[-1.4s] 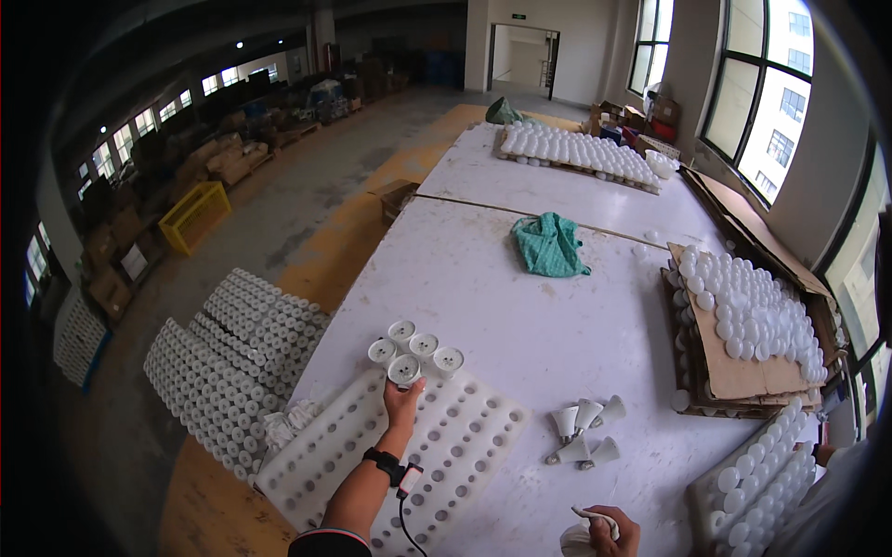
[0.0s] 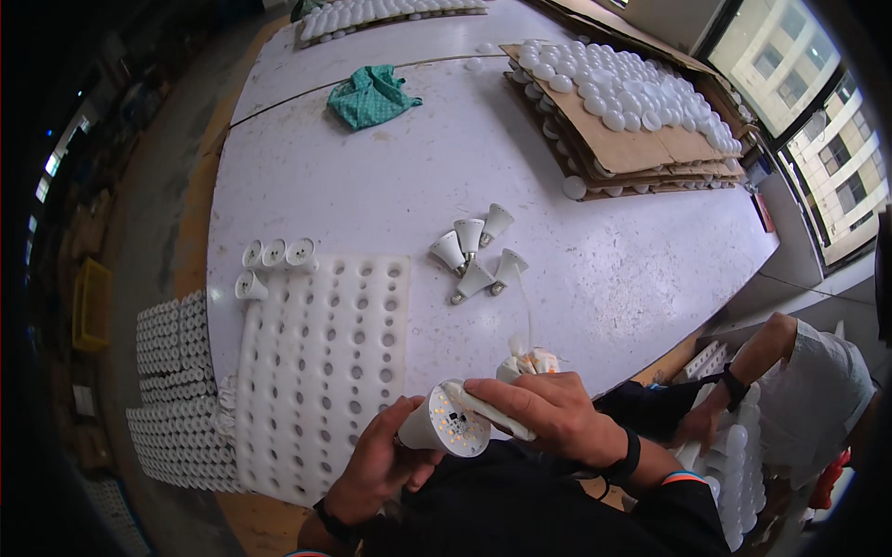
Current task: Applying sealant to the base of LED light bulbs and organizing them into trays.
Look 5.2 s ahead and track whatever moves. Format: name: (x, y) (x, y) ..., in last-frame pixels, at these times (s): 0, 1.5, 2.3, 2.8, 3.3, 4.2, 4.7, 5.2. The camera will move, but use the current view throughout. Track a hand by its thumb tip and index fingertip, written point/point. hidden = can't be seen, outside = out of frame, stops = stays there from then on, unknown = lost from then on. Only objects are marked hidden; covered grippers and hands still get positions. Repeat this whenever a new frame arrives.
white LED bulb body: (439, 422) (465, 411) (500, 347) (526, 300) stops
white LED bulb body: (301, 253) (301, 253) (301, 253) (301, 253) (301, 259) (476, 417) (483, 428) (474, 421)
white sealant squeeze bag: (510, 397) (523, 409) (591, 366) (551, 359) (528, 358) (550, 395) stops
left hand: (391, 393)/(440, 410) (408, 445)/(412, 438) (468, 347)/(477, 341) (416, 313)/(416, 302) (329, 264)/(311, 258) (409, 392)/(457, 401) (420, 398)/(467, 416) (407, 401)/(448, 401)
right hand: (493, 414)/(477, 380) (501, 423)/(505, 406) (582, 350)/(570, 343) (534, 351)/(536, 341) (524, 340)/(519, 332) (530, 415)/(522, 382) (525, 425)/(509, 387) (525, 422)/(513, 385)

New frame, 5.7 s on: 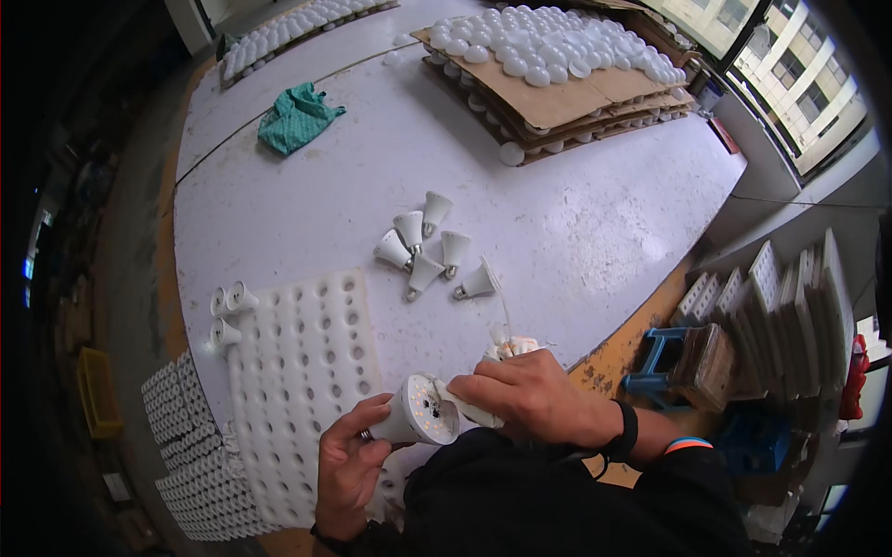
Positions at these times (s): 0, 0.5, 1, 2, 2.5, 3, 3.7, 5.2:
white LED bulb body: (414, 414) (409, 420) (439, 356) (481, 261) stops
white LED bulb body: (224, 334) (224, 334) (224, 334) (224, 334) (218, 338) (308, 388) (425, 421) (416, 428)
white sealant squeeze bag: (491, 389) (489, 400) (520, 371) (484, 360) (457, 364) (491, 371) (491, 388) (487, 410)
left hand: (382, 445)/(383, 409) (393, 450)/(386, 458) (409, 373)/(418, 354) (271, 351)/(265, 347) (229, 338)/(222, 338) (280, 390)/(328, 376) (378, 402)/(425, 417) (408, 453)/(387, 424)
right hand: (483, 407)/(470, 390) (471, 419)/(466, 401) (495, 370)/(492, 362) (475, 351)/(466, 339) (441, 368)/(432, 343) (463, 388)/(449, 360) (486, 413)/(444, 379) (465, 426)/(470, 407)

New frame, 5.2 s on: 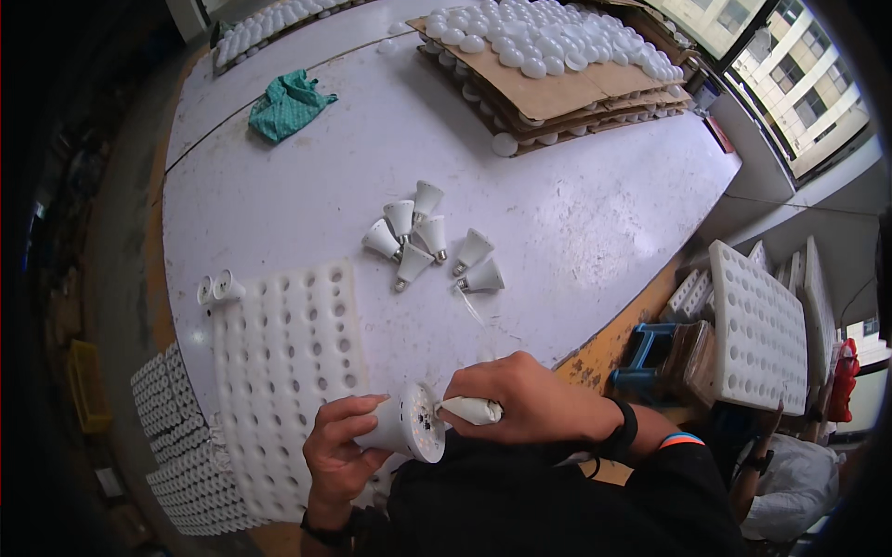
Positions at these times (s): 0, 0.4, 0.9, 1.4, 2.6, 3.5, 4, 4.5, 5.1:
white LED bulb body: (403, 423) (365, 360) (394, 344) (423, 310) (428, 282) stops
white LED bulb body: (227, 287) (227, 287) (227, 287) (227, 287) (341, 366) (411, 414) (406, 408) (400, 408) (394, 417)
white sealant squeeze bag: (477, 405) (502, 376) (505, 359) (487, 350) (474, 351) (476, 381) (481, 376) (476, 383) (477, 400)
left hand: (395, 449)/(374, 420) (339, 380)/(360, 358) (372, 352)/(397, 348) (415, 324)/(409, 311) (305, 366)/(349, 357) (360, 392)/(414, 408) (352, 407)/(391, 388) (369, 439)/(371, 404) (379, 439)/(367, 459)
right hand: (453, 422)/(459, 403) (471, 381)/(472, 375) (486, 351)/(481, 336) (476, 334)/(464, 336) (458, 367)/(441, 330) (472, 397)/(430, 364) (472, 395)/(447, 373) (468, 399)/(460, 384) (449, 418)/(457, 400)

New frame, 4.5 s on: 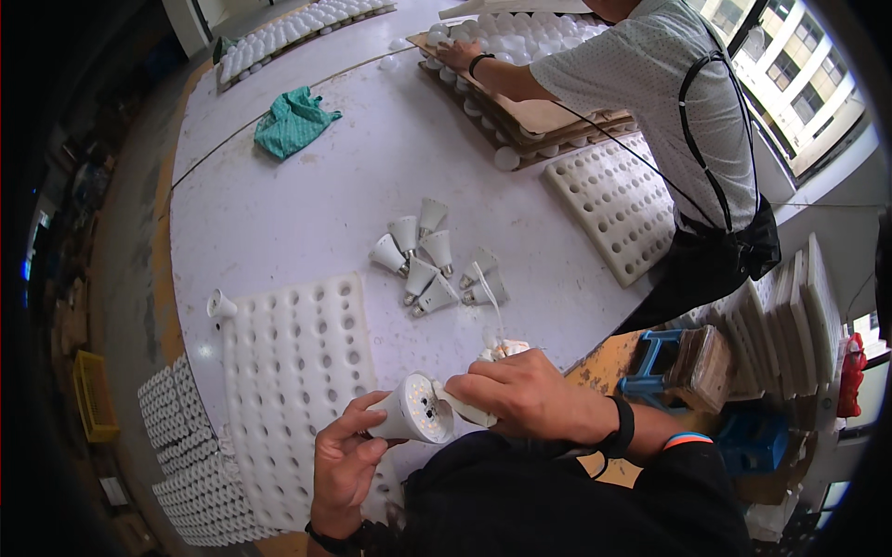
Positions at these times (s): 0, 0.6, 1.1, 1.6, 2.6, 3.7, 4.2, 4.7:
white LED bulb body: (411, 412) (404, 421) (401, 352) (444, 322) stops
white LED bulb body: (220, 305) (220, 305) (220, 305) (220, 305) (206, 302) (418, 437) (421, 448) (429, 429)
white sealant squeeze bag: (484, 390) (484, 406) (522, 360) (515, 363) (456, 339) (498, 397) stops
left hand: (380, 445)/(382, 412) (389, 446)/(378, 466) (377, 373)/(380, 351) (425, 328)/(426, 315) (217, 304)/(208, 304) (380, 407)/(428, 421) (383, 413)/(429, 422) (387, 441)/(394, 401)
right hand: (476, 405)/(468, 391) (458, 424)/(466, 406) (507, 346)/(499, 344) (506, 353)/(502, 337) (439, 349)/(430, 324) (495, 402)/(456, 382) (488, 412)/(453, 389) (493, 411)/(471, 392)

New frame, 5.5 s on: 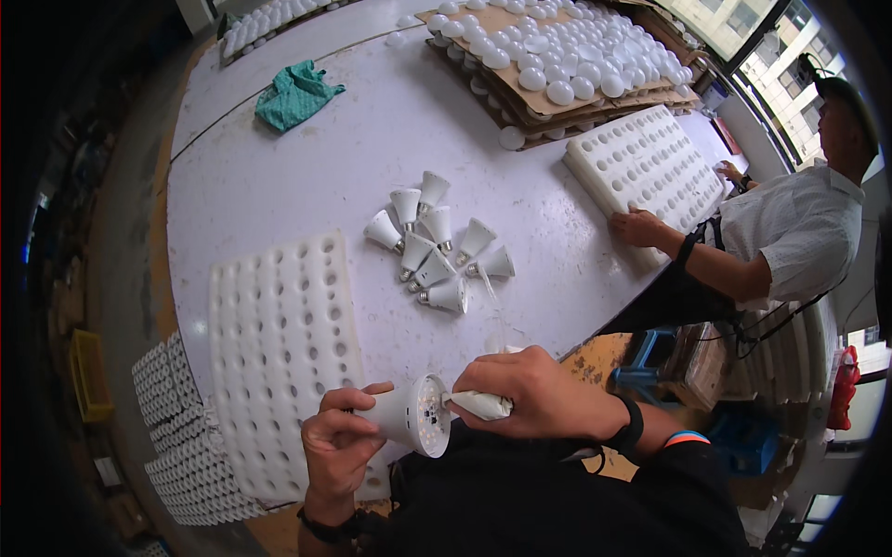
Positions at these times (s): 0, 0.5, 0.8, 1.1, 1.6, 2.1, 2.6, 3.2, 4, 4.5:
white LED bulb body: (410, 415) (404, 346) (450, 360) (458, 308) stops
white sealant squeeze bag: (485, 398) (531, 361) (578, 355) (575, 349) (385, 410) (224, 435) (218, 421) (223, 424) (224, 424) (234, 417)
crumpled white rag: (211, 433) (211, 433) (211, 433) (211, 433) (211, 433) (235, 409) (218, 422) (218, 423) (223, 409) (224, 423)
left hand: (384, 441)/(371, 433) (365, 361)/(380, 343) (426, 356)/(431, 354) (431, 331)/(425, 315) (211, 459)/(214, 453) (214, 422)/(220, 425) (202, 445)/(207, 445) (203, 450)/(209, 446) (212, 435)/(208, 435) (234, 459)/(228, 454)
right hand: (461, 413)/(466, 394) (507, 358)/(503, 346) (568, 337)/(554, 335) (561, 343)/(554, 325) (365, 384)/(369, 373) (216, 433)/(213, 426) (205, 428)/(204, 422) (210, 433)/(206, 428) (221, 433)/(208, 428) (227, 409)/(218, 402)

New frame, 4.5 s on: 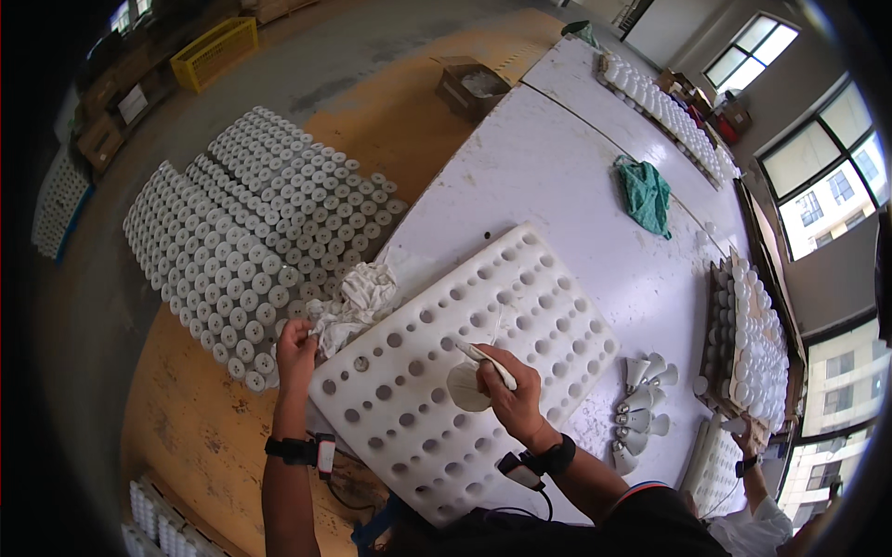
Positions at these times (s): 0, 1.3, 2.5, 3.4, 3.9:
white sealant squeeze bag: (478, 379) (549, 460) hidden hidden hidden
white foam tray with holes: (467, 370) (518, 200) outside hidden hidden
left hand: (312, 337)/(311, 327) (301, 414)/(269, 380) outside (618, 524)/(621, 530) (646, 511)/(657, 510)
right hand: (479, 365)/(473, 346) (552, 468)/(569, 446) outside outside (717, 519)/(716, 516)

